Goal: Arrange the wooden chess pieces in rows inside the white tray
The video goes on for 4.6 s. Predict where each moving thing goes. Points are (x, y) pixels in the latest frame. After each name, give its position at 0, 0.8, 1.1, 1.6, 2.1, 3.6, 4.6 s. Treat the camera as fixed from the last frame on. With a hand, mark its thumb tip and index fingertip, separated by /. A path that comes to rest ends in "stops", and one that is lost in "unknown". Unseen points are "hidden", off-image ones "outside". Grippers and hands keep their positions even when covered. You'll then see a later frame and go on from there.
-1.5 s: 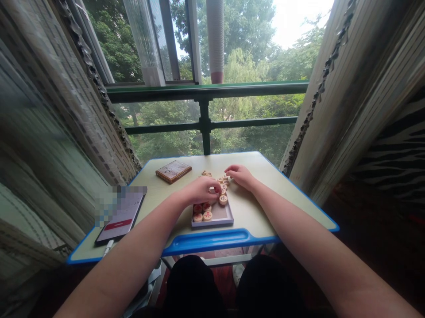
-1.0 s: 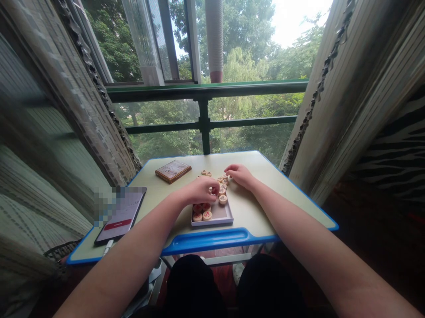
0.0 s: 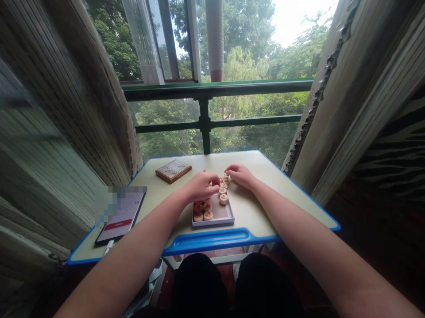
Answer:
left hand: (217, 187)/(218, 188) (206, 175)/(212, 176) (207, 175)/(211, 175) (208, 177)/(215, 177) (211, 179)/(213, 177) (204, 179)/(212, 179) (214, 178)/(215, 174)
right hand: (227, 172)/(224, 173) (217, 175)/(214, 176) (216, 176)/(213, 178) (214, 179)/(211, 182) (216, 174)/(217, 182) (216, 178)/(214, 179) (217, 174)/(220, 173)

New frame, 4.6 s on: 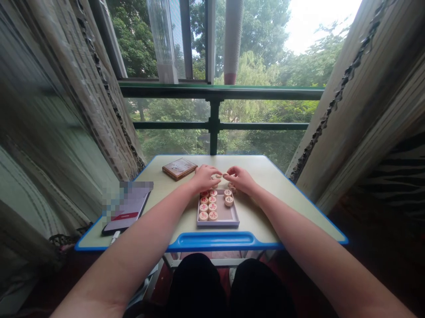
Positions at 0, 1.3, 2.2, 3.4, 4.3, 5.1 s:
round wooden chess piece: (218, 176) (215, 171) (224, 184) (212, 217) (220, 212) (227, 212)
left hand: (221, 179)/(221, 175) (216, 173)/(214, 171) (221, 188)/(222, 186) (219, 201)/(217, 189) (227, 212)/(227, 204) (227, 215)/(227, 211)
right hand: (224, 176)/(227, 175) (237, 205)/(224, 179) (227, 183)/(227, 185) (235, 209)/(237, 213) (246, 198)/(244, 200) (241, 203)/(236, 205)

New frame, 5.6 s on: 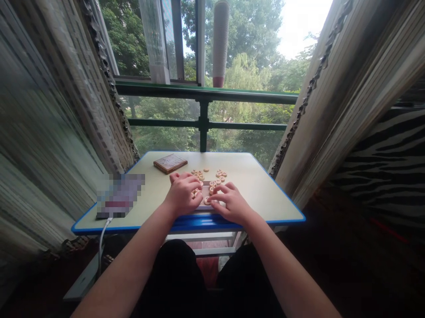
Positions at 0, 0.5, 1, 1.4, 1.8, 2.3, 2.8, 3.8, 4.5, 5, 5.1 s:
left hand: (201, 192)/(202, 193) (191, 181)/(195, 186) (189, 182)/(194, 186) (186, 180)/(191, 185) (185, 180)/(188, 187) (184, 183)/(184, 190) (185, 183)/(185, 190) (186, 183)/(186, 189) (182, 178)/(190, 178) (205, 172)/(198, 170) (205, 174)/(199, 169)
right hand: (211, 202)/(208, 201) (208, 209)/(208, 203) (208, 209)/(205, 203) (208, 209)/(202, 206) (208, 210)/(205, 206) (209, 211)/(206, 206) (212, 204)/(209, 203) (210, 204)/(210, 205) (220, 191)/(216, 186) (225, 164)/(221, 164) (227, 166)/(223, 167)

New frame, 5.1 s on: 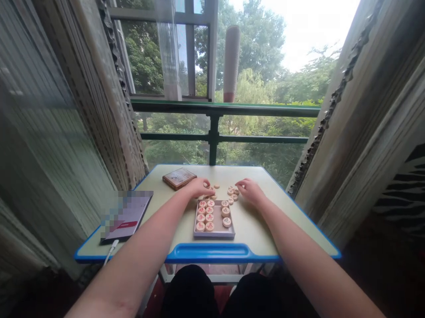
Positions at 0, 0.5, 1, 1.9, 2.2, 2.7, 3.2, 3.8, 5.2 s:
round wooden chess piece: hidden (208, 187) (211, 188) (223, 187) (223, 185) (223, 182) (229, 189) (231, 187) hidden
left hand: (216, 192)/(210, 186) (209, 187)/(208, 182) (213, 189)/(211, 188) (222, 190)/(222, 186) (223, 186)/(220, 184) (220, 184)/(220, 180) (211, 192)/(207, 191) (211, 195)/(207, 188) (208, 196)/(207, 192)
right hand: (240, 183)/(235, 183) (234, 189)/(230, 189) (231, 191)/(230, 190) (225, 187)/(223, 184) (227, 186)/(224, 179) (226, 184)/(224, 181) (228, 189)/(230, 189) (237, 185)/(232, 183) (214, 187)/(210, 186)

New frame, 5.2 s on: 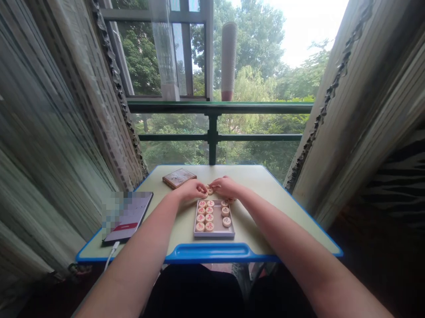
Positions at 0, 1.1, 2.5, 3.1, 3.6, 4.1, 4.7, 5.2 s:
round wooden chess piece: hidden hidden hidden (223, 191) (223, 191) (222, 191) (222, 191) (223, 177)
left hand: (208, 198)/(208, 194) (211, 190)/(211, 186) (213, 192)/(211, 189) (213, 192)/(212, 189) (213, 193)/(212, 190) (213, 193)/(212, 189) (213, 193)/(211, 189) (211, 184)/(210, 186)
right hand: (215, 188)/(210, 188) (225, 188)/(216, 188) (223, 194)/(222, 193) (224, 184)/(219, 184) (229, 186)/(225, 186) (223, 192)/(223, 189) (223, 195)/(222, 191) (224, 180)/(224, 177)

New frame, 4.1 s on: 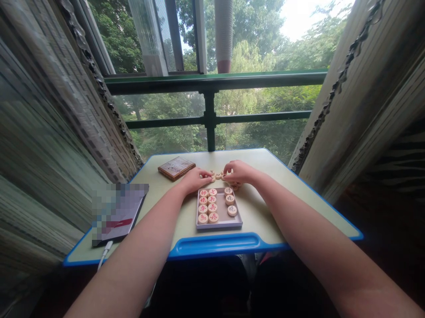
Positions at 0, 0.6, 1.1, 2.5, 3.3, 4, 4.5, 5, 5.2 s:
round wooden chess piece: (224, 178) (223, 177) (224, 162) (231, 206) stops
left hand: (213, 179)/(212, 176) (213, 180)/(212, 176) (210, 170)/(210, 173) (197, 184)/(199, 188) stops
right hand: (224, 178)/(224, 175) (224, 181)/(224, 178) (226, 164)/(225, 162) (232, 214)/(231, 208) (243, 194)/(235, 187) (242, 193)/(239, 189) (241, 200)/(240, 194) (240, 206)/(239, 201) (241, 203)/(240, 196)

